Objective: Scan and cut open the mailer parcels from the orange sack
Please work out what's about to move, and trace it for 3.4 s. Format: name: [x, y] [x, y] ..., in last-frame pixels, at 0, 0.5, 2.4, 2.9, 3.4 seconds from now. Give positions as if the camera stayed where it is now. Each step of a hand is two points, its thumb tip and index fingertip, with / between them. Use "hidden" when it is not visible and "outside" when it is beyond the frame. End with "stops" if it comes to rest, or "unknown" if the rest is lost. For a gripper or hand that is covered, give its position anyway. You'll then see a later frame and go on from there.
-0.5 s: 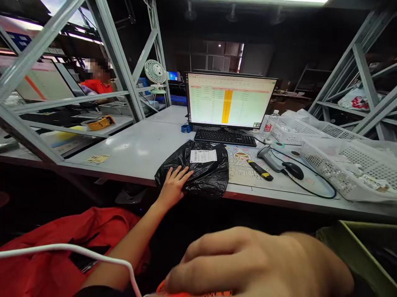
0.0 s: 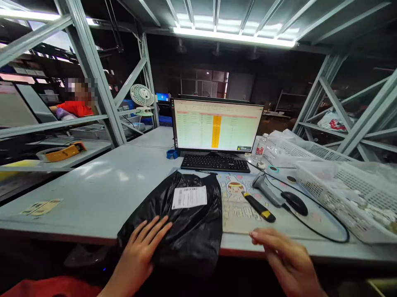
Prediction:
black plastic mailer parcel with white label: [177, 216] [160, 166] hidden hidden hidden
left hand: [142, 254]/[173, 224] [133, 206]/[143, 180] outside unknown
right hand: [271, 253]/[257, 241] [230, 182]/[230, 170] unknown

